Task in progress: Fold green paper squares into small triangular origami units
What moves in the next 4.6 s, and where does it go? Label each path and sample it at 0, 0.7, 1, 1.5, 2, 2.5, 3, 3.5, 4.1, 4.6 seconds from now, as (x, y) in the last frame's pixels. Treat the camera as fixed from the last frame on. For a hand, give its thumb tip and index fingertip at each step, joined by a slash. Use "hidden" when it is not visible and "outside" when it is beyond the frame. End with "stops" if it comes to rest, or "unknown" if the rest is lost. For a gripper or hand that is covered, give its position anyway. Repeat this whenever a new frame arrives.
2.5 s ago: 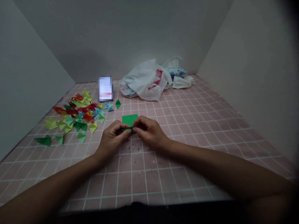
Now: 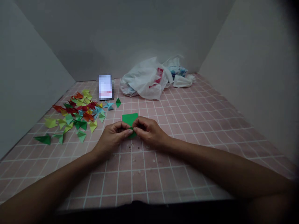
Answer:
left hand: (134, 131)/(131, 131) (134, 130)/(130, 130) (132, 129)/(127, 128) (133, 129)/(127, 128) (132, 129)/(128, 127) (132, 129)/(127, 127) (132, 128)/(129, 127) (128, 125)/(129, 127) (130, 128)/(128, 125) (129, 128)/(127, 128)

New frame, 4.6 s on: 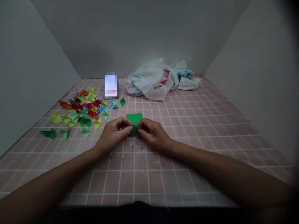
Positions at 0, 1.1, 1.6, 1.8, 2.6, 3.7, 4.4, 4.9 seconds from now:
small folded green paper: (134, 130) (136, 130) (136, 130) (136, 130) (136, 131) (136, 127) (129, 125) (131, 124)
left hand: (134, 127)/(132, 127) (135, 126)/(133, 126) (136, 129)/(133, 130) (136, 128)/(132, 130) (136, 131)/(134, 131) (136, 127)/(130, 132) (135, 130)/(132, 134) (135, 132)/(132, 132)
right hand: (139, 131)/(140, 132) (138, 129)/(141, 131) (139, 129)/(142, 130) (138, 129)/(141, 129) (136, 129)/(139, 131) (138, 126)/(143, 129) (132, 126)/(139, 127) (132, 120)/(138, 125)

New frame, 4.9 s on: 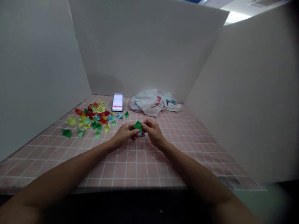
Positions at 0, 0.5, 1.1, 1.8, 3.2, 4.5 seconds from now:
left hand: (142, 131)/(138, 132) (139, 127)/(135, 132) (140, 130)/(136, 134) (140, 130)/(136, 135) (138, 128)/(135, 128) (137, 127)/(133, 125)

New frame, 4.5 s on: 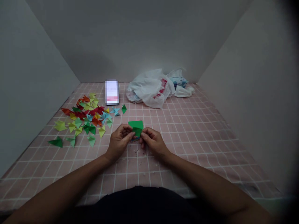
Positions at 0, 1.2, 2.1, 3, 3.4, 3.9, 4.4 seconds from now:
left hand: (136, 133)/(131, 131) (138, 137)/(138, 130) (136, 134)/(139, 131) (137, 136)/(139, 132) (138, 138)/(140, 132) (137, 137)/(139, 132) (138, 137)/(138, 135)
right hand: (140, 133)/(141, 137) (141, 134)/(141, 130) (141, 133)/(140, 129) (141, 133)/(140, 132) (141, 133)/(140, 132) (139, 137)/(138, 134) (141, 135)/(143, 138)

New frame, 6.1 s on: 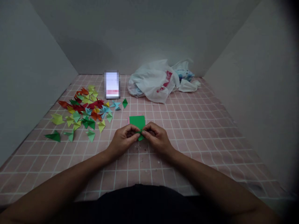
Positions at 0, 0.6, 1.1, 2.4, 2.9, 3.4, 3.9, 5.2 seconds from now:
small folded green paper: (141, 136) (142, 135) (140, 134) (138, 132) (143, 130) (140, 131) stops
left hand: (141, 135)/(139, 133) (141, 134)/(140, 134) (139, 133)/(138, 134) (138, 127)/(136, 132) (140, 131)/(139, 127) (138, 131)/(138, 128) (140, 131)/(138, 128) (139, 131)/(140, 132)
right hand: (142, 132)/(144, 134) (143, 131)/(145, 135) (142, 132)/(146, 136) (144, 132)/(140, 132) (143, 129)/(145, 128) (143, 131)/(145, 129) (143, 129)/(145, 129) (143, 131)/(144, 134)

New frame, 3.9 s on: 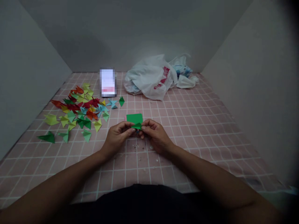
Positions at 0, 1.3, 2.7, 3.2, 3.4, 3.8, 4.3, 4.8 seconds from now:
small folded green paper: (137, 126) (138, 128) (137, 131) (138, 131) (137, 131) (138, 132) stops
left hand: (136, 130)/(135, 127) (136, 130)/(136, 130) (135, 131)/(133, 131) (135, 131)/(133, 130) (135, 131)/(136, 127) (135, 131)/(136, 131) (136, 131)/(137, 133) (136, 130)/(133, 135)
right hand: (140, 128)/(142, 128) (140, 129)/(141, 132) (139, 131)/(139, 135) (138, 134)/(139, 137) (138, 133)/(140, 137) (139, 132)/(139, 135) (141, 131)/(142, 135) (142, 127)/(142, 132)

